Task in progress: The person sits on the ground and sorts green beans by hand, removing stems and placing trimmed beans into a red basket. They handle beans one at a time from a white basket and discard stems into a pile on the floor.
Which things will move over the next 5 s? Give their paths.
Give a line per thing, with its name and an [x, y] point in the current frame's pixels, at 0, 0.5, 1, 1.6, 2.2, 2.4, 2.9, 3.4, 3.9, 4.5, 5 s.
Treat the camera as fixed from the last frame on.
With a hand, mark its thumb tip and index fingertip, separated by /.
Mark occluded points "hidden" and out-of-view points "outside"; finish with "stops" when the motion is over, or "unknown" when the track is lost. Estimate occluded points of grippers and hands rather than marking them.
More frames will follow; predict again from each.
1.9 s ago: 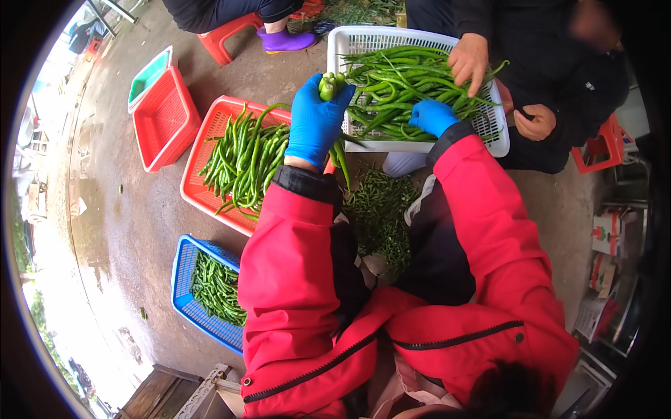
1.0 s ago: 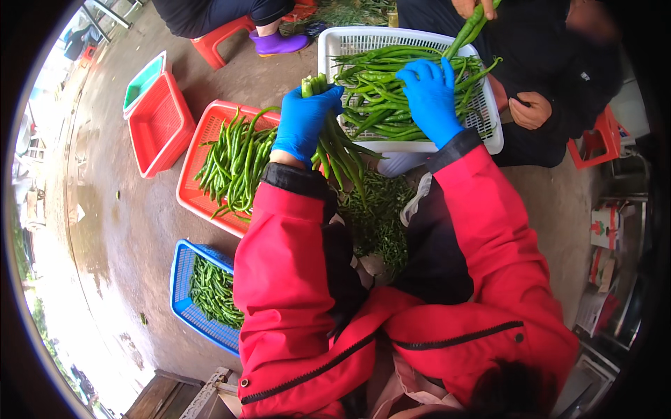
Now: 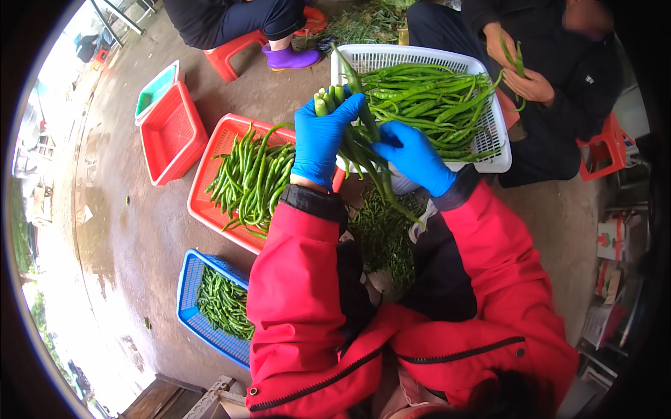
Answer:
bunch of long green pods: [350, 136] [361, 139] [363, 149] [360, 147] [253, 142] [237, 154] [276, 180] [276, 180] [276, 180] [276, 180] hidden
bunch of long green pods: hidden hidden hidden hidden hidden hidden hidden [410, 107] [386, 122] [382, 129] [338, 129]
left hand: [357, 99]/[354, 95] [380, 127]/[368, 121] [379, 156]/[373, 141] [378, 151]/[378, 141] [276, 121]/[271, 111] [244, 129]/[235, 129] [311, 157]/[268, 134] [330, 104]/[307, 87] [388, 126]/[383, 122] [399, 120]/[405, 122] [359, 101]/[358, 94]
right hand: [373, 148]/[377, 140] [405, 112]/[399, 93] [401, 140]/[388, 134] [398, 138]/[387, 130] [407, 174]/[401, 156] [399, 174]/[396, 152] [416, 127]/[420, 117] [400, 102]/[405, 97] [411, 129]/[404, 112] [408, 119]/[407, 113] [422, 128]/[425, 130]

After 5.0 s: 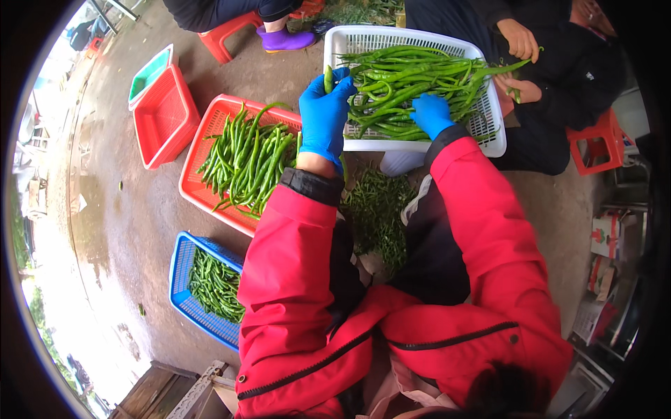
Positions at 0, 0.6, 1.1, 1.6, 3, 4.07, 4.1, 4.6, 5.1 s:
bunch of long green pods: [328, 105] [337, 115] [343, 121] [352, 117] [369, 96] [331, 118] [331, 118] [331, 123] [321, 95]
left hand: [349, 77]/[349, 71] [378, 113]/[374, 101] [384, 115]/[379, 106] [382, 104]/[379, 97] [388, 94]/[375, 71] [364, 109]/[379, 94] [364, 110]/[379, 95] [372, 105]/[384, 90] [336, 66]/[342, 61]
right hand: [415, 109]/[418, 111] [398, 109]/[397, 95] [401, 113]/[393, 102] [396, 107]/[396, 102] [373, 111]/[369, 102] [409, 105]/[394, 92] [409, 106]/[395, 93] [407, 99]/[398, 86] [405, 125]/[411, 126]

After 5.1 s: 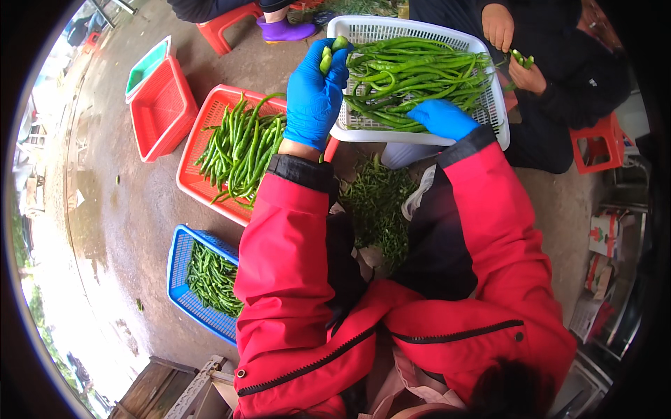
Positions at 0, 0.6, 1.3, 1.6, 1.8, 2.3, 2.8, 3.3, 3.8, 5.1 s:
bunch of long green pods: [327, 84] [336, 91] [326, 101] [325, 105] [334, 108] [350, 106] [347, 88] [331, 89] [333, 83] [326, 109]
left hand: [343, 54]/[349, 49] [365, 64]/[360, 71] [364, 80]/[366, 69] [364, 88]/[364, 78] [380, 92]/[374, 82] [395, 85]/[384, 72] [368, 60]/[360, 57] [351, 59]/[338, 63] [358, 65]/[343, 64] [365, 95]/[360, 78]
right hand: [410, 117]/[415, 118] [427, 75]/[426, 67] [395, 98]/[390, 77] [410, 87]/[397, 73] [407, 88]/[395, 78] [400, 81]/[397, 72] [406, 96]/[397, 90] [420, 103]/[421, 103] [433, 90]/[433, 83] [411, 88]/[403, 70]

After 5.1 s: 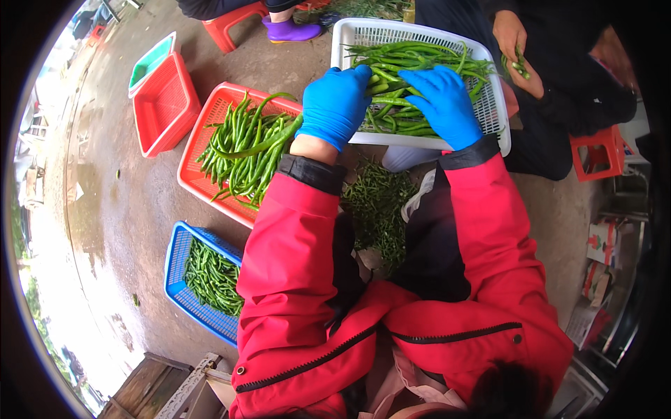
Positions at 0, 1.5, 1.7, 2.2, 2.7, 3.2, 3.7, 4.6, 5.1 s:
bunch of long green pods: [330, 110] [330, 95] [334, 97] [328, 90] [340, 117] [340, 114] [345, 115] [354, 103] [355, 108]
left hand: [369, 97]/[364, 80] [363, 75]/[353, 67] [360, 82]/[351, 72] [356, 70]/[342, 68] [395, 91]/[391, 77] [394, 100]/[384, 89] [402, 105]/[387, 93] [387, 97]/[371, 87] [390, 100]/[374, 89]
right hand: [414, 91]/[407, 74] [431, 107]/[433, 108] [431, 105]/[437, 104] [425, 115]/[428, 112] [434, 91]/[439, 86] [408, 105]/[407, 91] [408, 105]/[405, 96] [394, 97]/[392, 81] [393, 97]/[395, 87]

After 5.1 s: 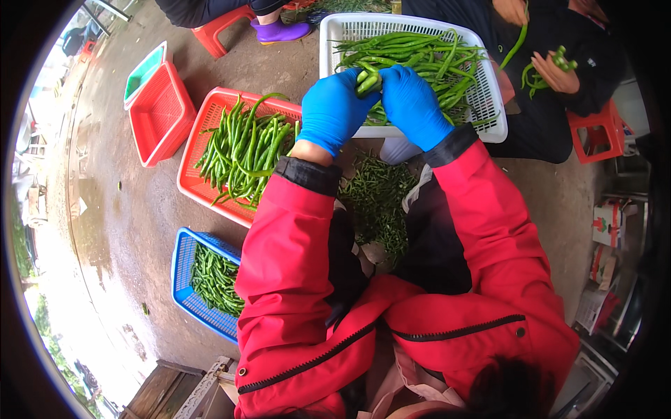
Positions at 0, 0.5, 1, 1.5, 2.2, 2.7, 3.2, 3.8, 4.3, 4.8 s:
bunch of long green pods: [344, 103] [341, 104] [337, 111] [341, 107] [335, 110] [337, 114] [170, 156] [252, 154] stops
bunch of long green pods: hidden hidden hidden hidden hidden [390, 83] [390, 83] [390, 83] [393, 77] [416, 22]
left hand: [379, 92]/[362, 82] [378, 99]/[363, 84] [384, 99]/[367, 90] [385, 100]/[369, 91] [370, 114]/[366, 102] [372, 123]/[374, 110] [184, 125]/[175, 115] [274, 127]/[239, 110] [255, 78]/[226, 75] [340, 55]/[356, 61]
right hand: [383, 89]/[383, 79] [382, 92]/[381, 87] [386, 94]/[385, 92] [387, 92]/[383, 89] [382, 108]/[381, 109] [383, 110]/[388, 112] [375, 171]/[375, 160] [379, 162]/[386, 152] [413, 92]/[420, 83] [436, 70]/[434, 77]

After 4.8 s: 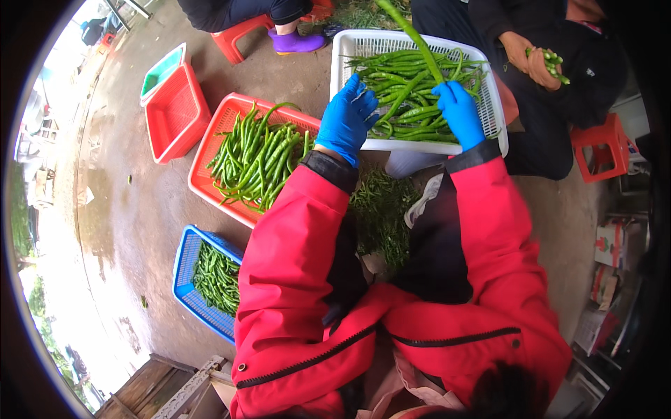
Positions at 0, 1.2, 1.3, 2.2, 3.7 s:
bunch of long green pods: [417, 42] [301, 135] [301, 137] [314, 113] [315, 113]
left hand: [348, 71]/[364, 77] [379, 119]/[374, 115] [378, 119]/[374, 115] [341, 75]/[351, 80] [362, 84]/[359, 83]
right hand: [439, 87]/[437, 94] [393, 117]/[383, 108] [395, 116]/[384, 107] [397, 129]/[392, 134] [394, 119]/[376, 97]

